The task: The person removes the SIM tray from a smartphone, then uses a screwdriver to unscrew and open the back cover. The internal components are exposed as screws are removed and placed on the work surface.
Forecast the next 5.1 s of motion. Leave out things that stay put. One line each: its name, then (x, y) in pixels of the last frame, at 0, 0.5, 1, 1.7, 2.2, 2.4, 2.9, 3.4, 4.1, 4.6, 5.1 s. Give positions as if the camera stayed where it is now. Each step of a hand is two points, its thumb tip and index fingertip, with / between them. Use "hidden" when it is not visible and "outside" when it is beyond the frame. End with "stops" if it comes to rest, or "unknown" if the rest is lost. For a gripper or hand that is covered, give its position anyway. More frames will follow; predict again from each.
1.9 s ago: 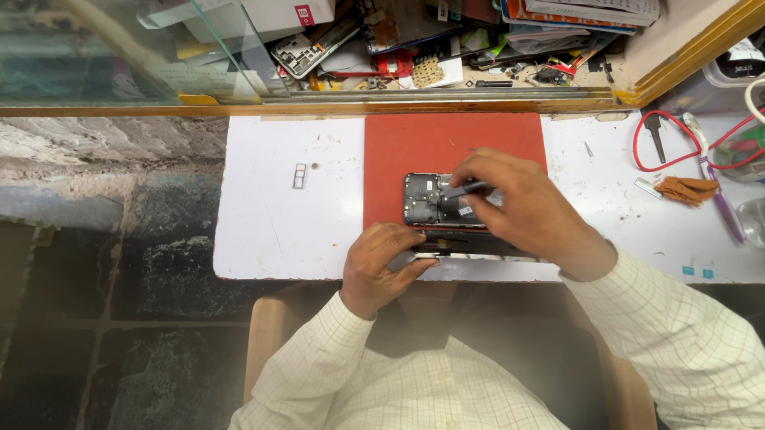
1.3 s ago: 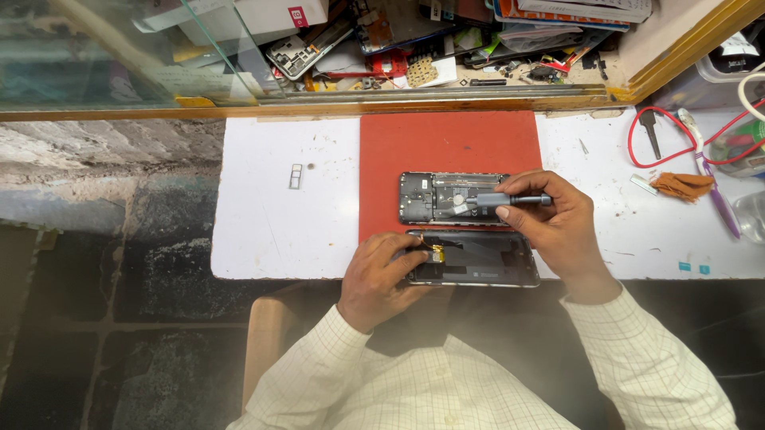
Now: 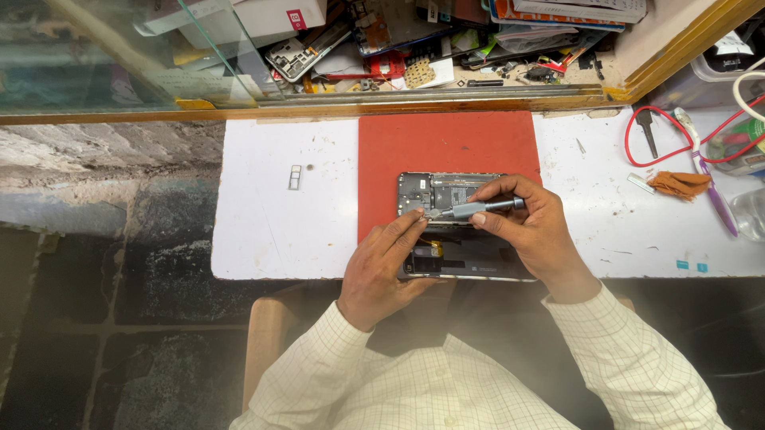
grey precision screwdriver: (478, 208) (480, 205) (541, 170) (460, 187) (440, 188) (432, 187) (419, 184) (406, 182) (419, 190) (460, 191) (450, 201)
left hand: (439, 283)/(422, 221) (438, 280)/(423, 223) (439, 286)/(406, 233) (439, 287)/(404, 237) (435, 286)/(402, 239) (435, 286)/(402, 239) (433, 284)/(400, 237) (433, 284)/(400, 238) (433, 285)/(399, 240) (436, 286)/(397, 221) (438, 289)/(402, 224)
right hand: (477, 220)/(483, 198) (480, 211)/(483, 189) (541, 176)/(555, 157) (458, 197)/(461, 165) (439, 199)/(437, 168) (432, 193)/(425, 164) (399, 192)/(401, 184) (406, 187)/(406, 176) (413, 194)/(409, 175) (457, 204)/(454, 185) (446, 214)/(444, 194)

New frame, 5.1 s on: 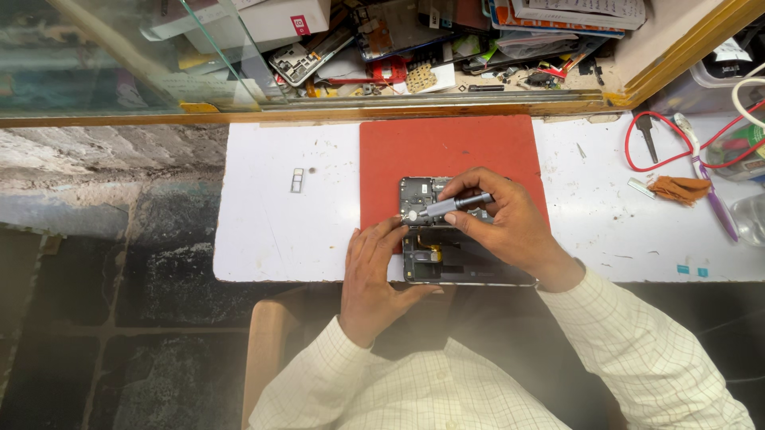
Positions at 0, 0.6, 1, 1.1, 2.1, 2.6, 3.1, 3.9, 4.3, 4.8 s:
grey precision screwdriver: (452, 205) (438, 213) (436, 194) (433, 195) hidden hidden hidden hidden (440, 195) (440, 196)
right hand: (448, 218)/(446, 199) (435, 224)/(432, 203) (433, 203)/(430, 179) (430, 204)/(428, 180) (397, 201)/(393, 189) (394, 195)/(392, 179) (391, 204)/(382, 190) (392, 207)/(397, 183) (443, 206)/(437, 193) (443, 203)/(444, 188)

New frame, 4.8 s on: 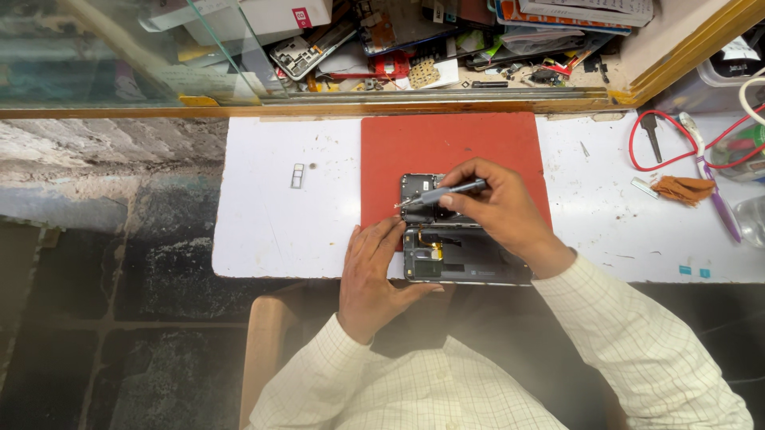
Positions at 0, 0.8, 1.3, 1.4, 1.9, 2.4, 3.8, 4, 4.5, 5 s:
grey precision screwdriver: (441, 193) (443, 193) (438, 196) (438, 197) (436, 198) (469, 180) (432, 197) (432, 196) (429, 197) (403, 201)
right hand: (445, 201)/(445, 186) (449, 191)/(449, 185) (447, 183)/(443, 190) (447, 184)/(443, 192) (443, 181)/(442, 195) (478, 181)/(471, 172) (439, 201)/(435, 190) (440, 198)/(438, 187) (435, 201)/(433, 191) (416, 201)/(408, 201)

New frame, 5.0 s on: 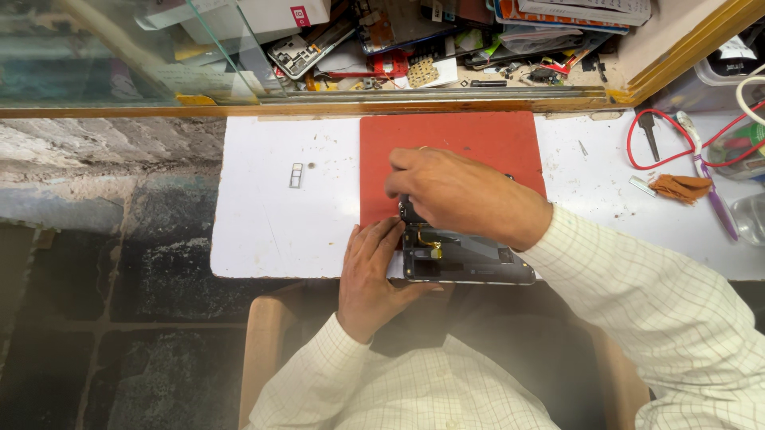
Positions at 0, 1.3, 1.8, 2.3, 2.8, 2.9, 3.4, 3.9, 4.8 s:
grey precision screwdriver: (404, 198) (418, 186) (403, 184) (412, 183) (421, 181) (432, 186) (499, 164) (478, 156) (440, 148)
right hand: (417, 199)/(409, 199) (416, 198)/(412, 188) (400, 196)/(396, 182) (393, 198)/(392, 182) (412, 195)/(407, 177) (433, 195)/(427, 178) (502, 173)/(533, 131) (483, 160)/(513, 129) (436, 166)/(441, 120)

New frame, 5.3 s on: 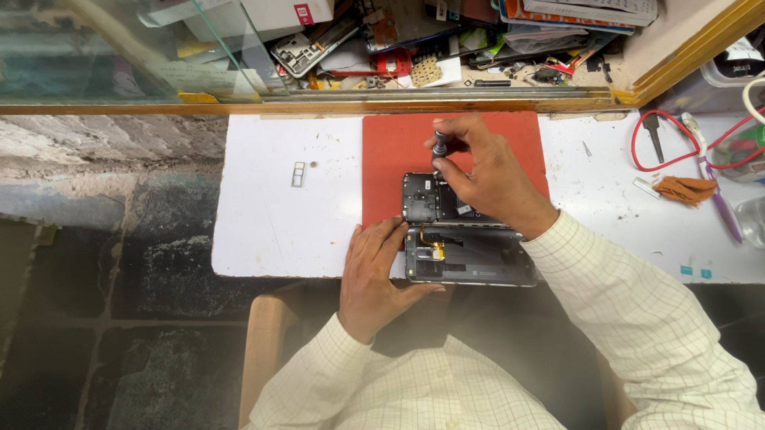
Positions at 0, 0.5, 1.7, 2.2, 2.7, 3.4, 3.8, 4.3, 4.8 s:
grey precision screwdriver: (440, 148) (436, 152) (447, 144) (447, 155) (449, 152) (484, 146) (483, 147) (481, 153) (457, 152)
left hand: (442, 290)/(403, 225) (442, 292)/(403, 225) (440, 292)/(403, 226) (438, 294)/(405, 226) (442, 301)/(406, 224) (423, 202)/(409, 166) (430, 177)/(429, 172) (437, 176)/(435, 170) (397, 221)/(393, 211)
right hand: (433, 166)/(433, 126) (439, 169)/(438, 124) (441, 159)/(442, 123) (438, 166)/(440, 145) (431, 167)/(448, 136) (483, 153)/(497, 129) (480, 155)/(496, 130) (475, 155)/(492, 139) (449, 159)/(461, 132)

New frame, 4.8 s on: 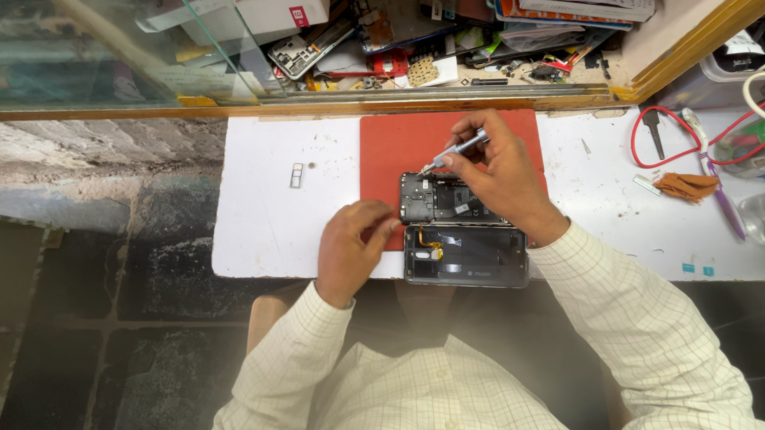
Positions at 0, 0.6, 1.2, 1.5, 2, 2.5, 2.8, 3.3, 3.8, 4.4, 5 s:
grey precision screwdriver: (453, 152) (443, 162) (433, 165) (422, 166) (419, 167) (442, 161) (454, 157) (450, 162) (430, 163) (400, 165) (404, 164)
left hand: (395, 221)/(390, 211) (392, 229)/(403, 209) (391, 229)/(403, 210) (391, 229)/(401, 209) (394, 227)/(402, 207) (391, 227)/(402, 207) (403, 206)/(393, 191) (412, 190)/(411, 182) (401, 218)/(403, 207) stops
right hand: (446, 159)/(457, 132) (434, 168)/(442, 142) (428, 177)/(426, 158) (411, 180)/(416, 155) (412, 179)/(411, 155) (442, 173)/(443, 154) (450, 167)/(459, 144) (446, 172)/(454, 148) (427, 169)/(434, 149) (405, 170)/(388, 161) (390, 175)/(388, 154)

